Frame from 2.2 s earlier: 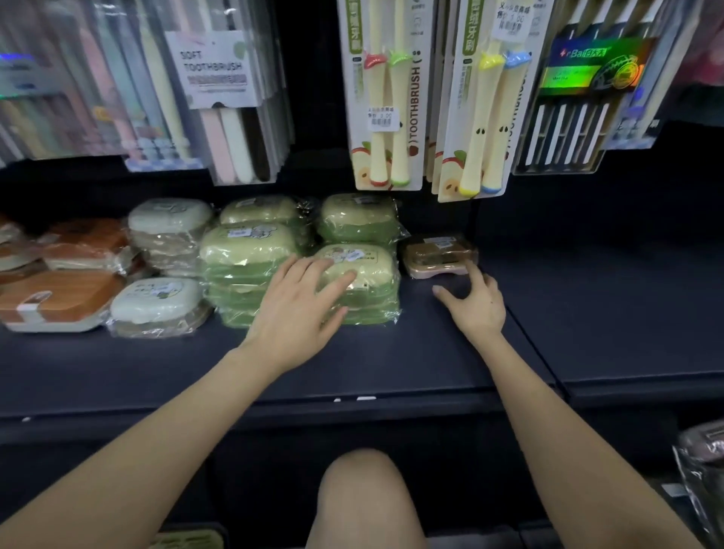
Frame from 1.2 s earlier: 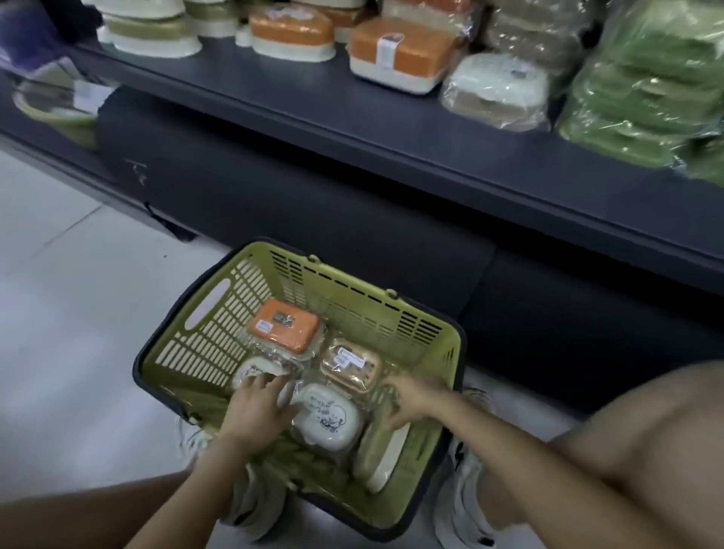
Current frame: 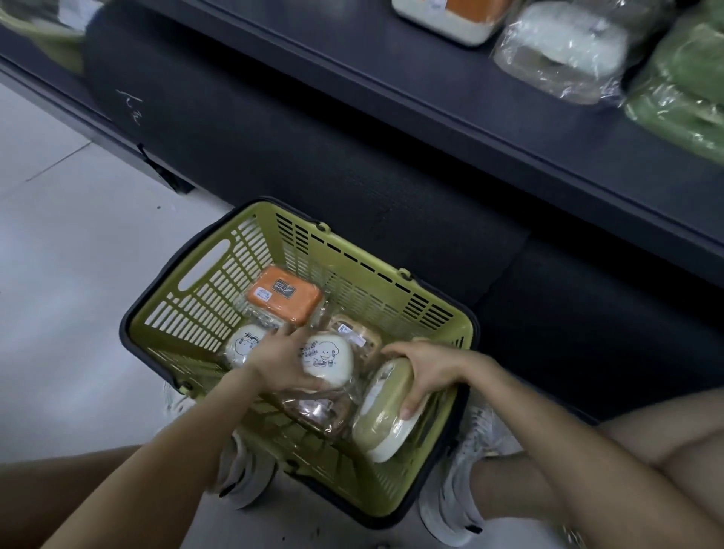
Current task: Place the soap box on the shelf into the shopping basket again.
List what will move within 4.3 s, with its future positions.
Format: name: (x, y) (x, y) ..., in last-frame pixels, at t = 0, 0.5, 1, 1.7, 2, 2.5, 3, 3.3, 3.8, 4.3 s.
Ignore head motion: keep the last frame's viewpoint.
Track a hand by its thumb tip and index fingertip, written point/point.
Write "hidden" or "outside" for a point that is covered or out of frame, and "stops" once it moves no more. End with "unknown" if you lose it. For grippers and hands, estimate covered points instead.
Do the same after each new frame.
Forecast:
olive oval soap box with white base: (387, 410) (443, 319) (702, 46) outside outside outside outside outside outside outside
white wrapped soap box: (325, 360) (306, 266) (375, 76) (399, 45) stops
left hand: (334, 388)/(316, 332) (319, 311)/(282, 236) (398, 121)/(342, 20) outside outside outside outside outside outside outside
right hand: (401, 418)/(378, 347) (452, 351)/(461, 240) (650, 92)/outside outside outside (249, 8)/outside outside outside outside outside

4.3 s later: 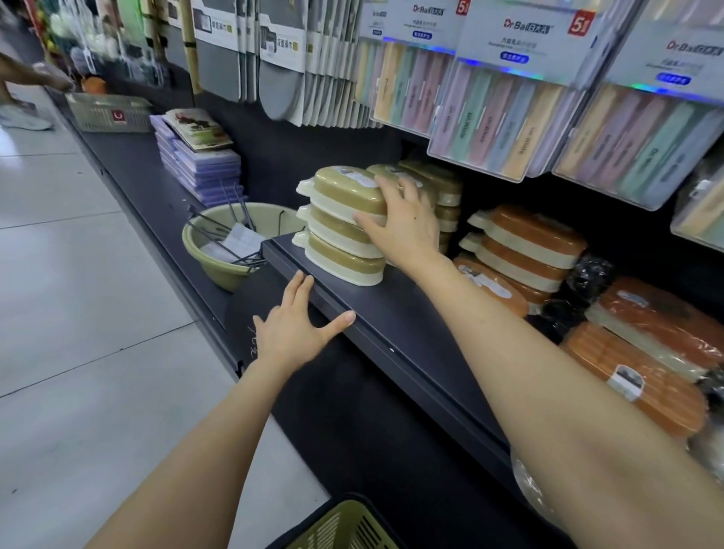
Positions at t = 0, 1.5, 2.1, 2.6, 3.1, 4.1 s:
white wrapped soap box: (532, 489) outside outside stops
left hand: (354, 312)/(311, 276) (650, 495)/(573, 425) outside outside outside outside
right hand: (359, 209)/(378, 176) outside outside outside outside outside

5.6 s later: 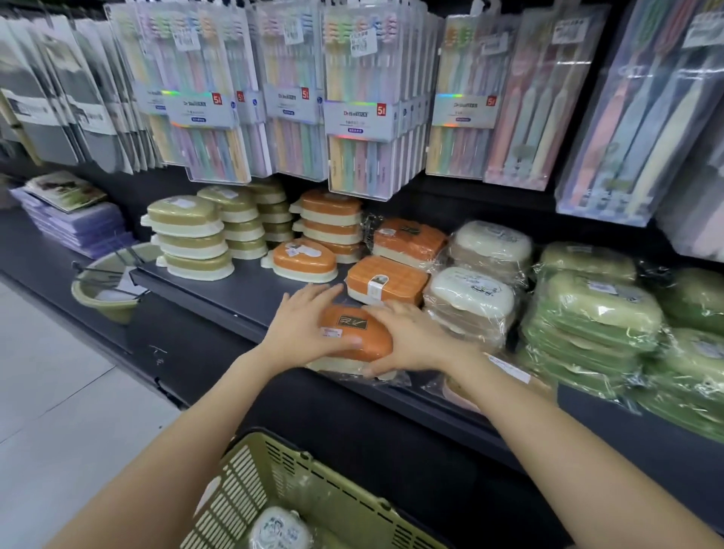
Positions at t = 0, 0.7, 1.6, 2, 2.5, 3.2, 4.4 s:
orange wrapped soap box: (352, 338) (362, 250) (384, 264) stops
brown and pink wrapped soap box: (507, 383) (507, 383) (488, 389) (515, 399) outside outside hidden
left hand: (363, 338)/(342, 282) (350, 325)/(337, 315) (359, 336)/(344, 317) (414, 377)/(394, 364) (612, 466)/(577, 434) (675, 484)/(638, 450) outside
right hand: (361, 372)/(362, 301) (365, 276)/(381, 229) (467, 350)/(477, 327) (511, 425)/(525, 359) outside outside outside

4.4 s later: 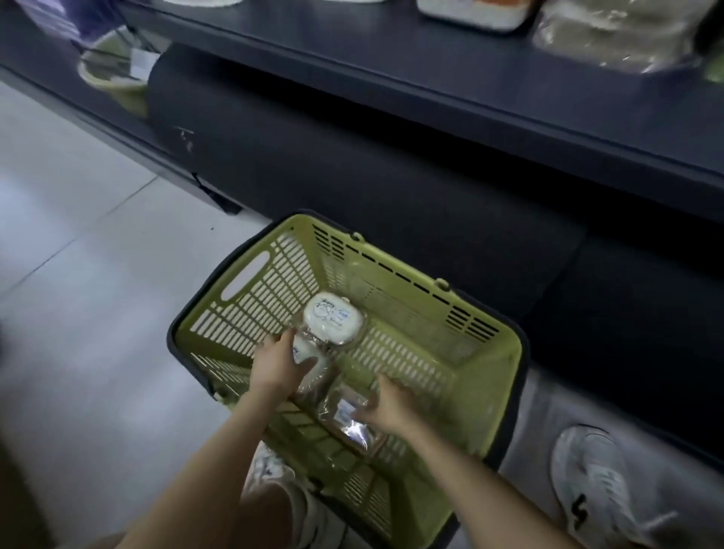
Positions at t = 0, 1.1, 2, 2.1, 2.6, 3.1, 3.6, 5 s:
white wrapped soap box: (307, 361) (321, 377) (372, 306) (409, 279) outside outside outside outside
brown and pink wrapped soap box: (353, 417) (376, 414) (508, 327) (605, 311) outside outside outside outside
left hand: (314, 357)/(290, 328) (335, 367)/(290, 345) (389, 285)/(344, 276) (422, 249)/(374, 249) outside/(682, 81) outside/(686, 66) outside outside
right hand: (350, 413)/(378, 375) (361, 422)/(389, 395) (493, 331)/(542, 304) (593, 315)/(644, 280) outside outside outside outside

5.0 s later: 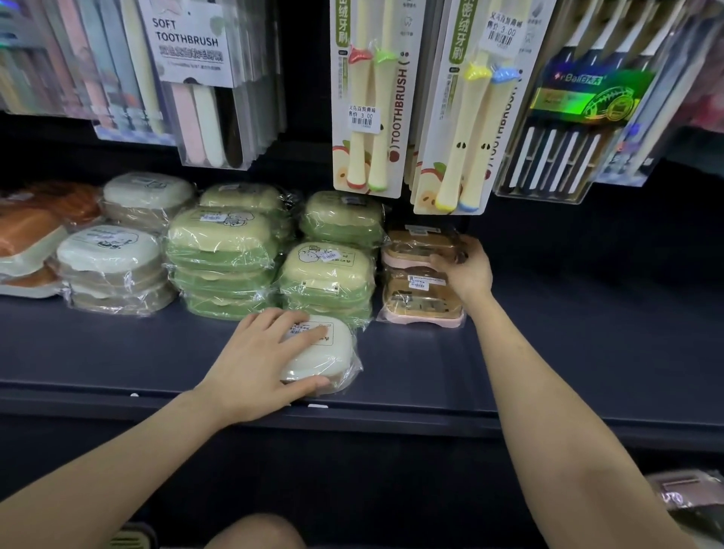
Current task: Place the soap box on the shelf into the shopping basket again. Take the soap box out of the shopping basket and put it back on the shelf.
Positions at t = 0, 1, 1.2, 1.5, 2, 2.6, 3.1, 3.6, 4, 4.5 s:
white wrapped soap box: (319, 352) (289, 352) (256, 348) (107, 289) (82, 227) (100, 227) stops
green shopping basket: (130, 538) (130, 538) (130, 538) (130, 538) (130, 538) (130, 538) (130, 538) outside outside outside
left hand: (327, 370)/(321, 332) (226, 372)/(225, 345) (110, 361)/(103, 349) (44, 359)/(39, 351) (44, 365)/(49, 357) outside outside outside outside outside
right hand: (430, 256)/(457, 238) (291, 388)/(307, 319) (256, 386)/(279, 318) (95, 335)/(143, 261) (71, 249)/(115, 204) (58, 261)/(111, 214) outside outside outside outside

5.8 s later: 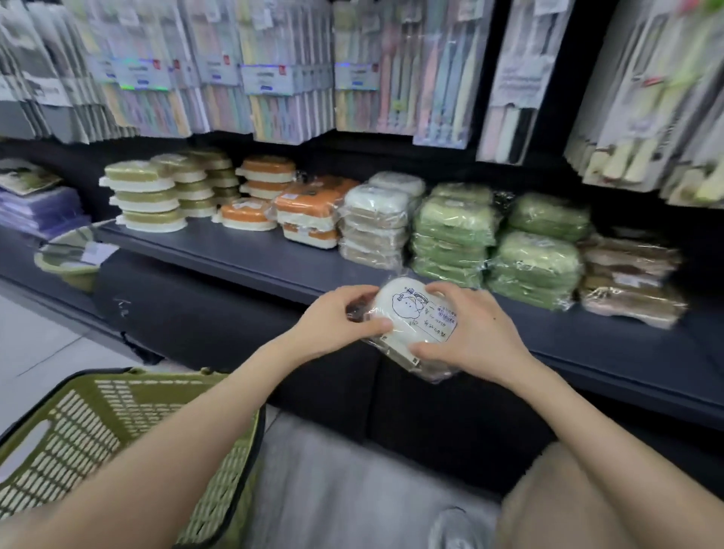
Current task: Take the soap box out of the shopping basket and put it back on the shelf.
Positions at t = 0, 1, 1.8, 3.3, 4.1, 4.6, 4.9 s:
white wrapped soap box: (413, 320) (367, 268) (381, 274) stops
brown and pink wrapped soap box: hidden hidden outside (687, 379) (698, 408) (692, 387) (642, 351)
left hand: (392, 328)/(385, 293) (369, 290)/(355, 259) (538, 360)/(545, 337) (657, 387)/(646, 327) (660, 412)/(646, 341) (654, 392)/(635, 323) (615, 364)/(599, 303)
right hand: (406, 345)/(420, 284) (420, 295)/(423, 279) (711, 522)/outside (723, 418)/outside outside outside outside

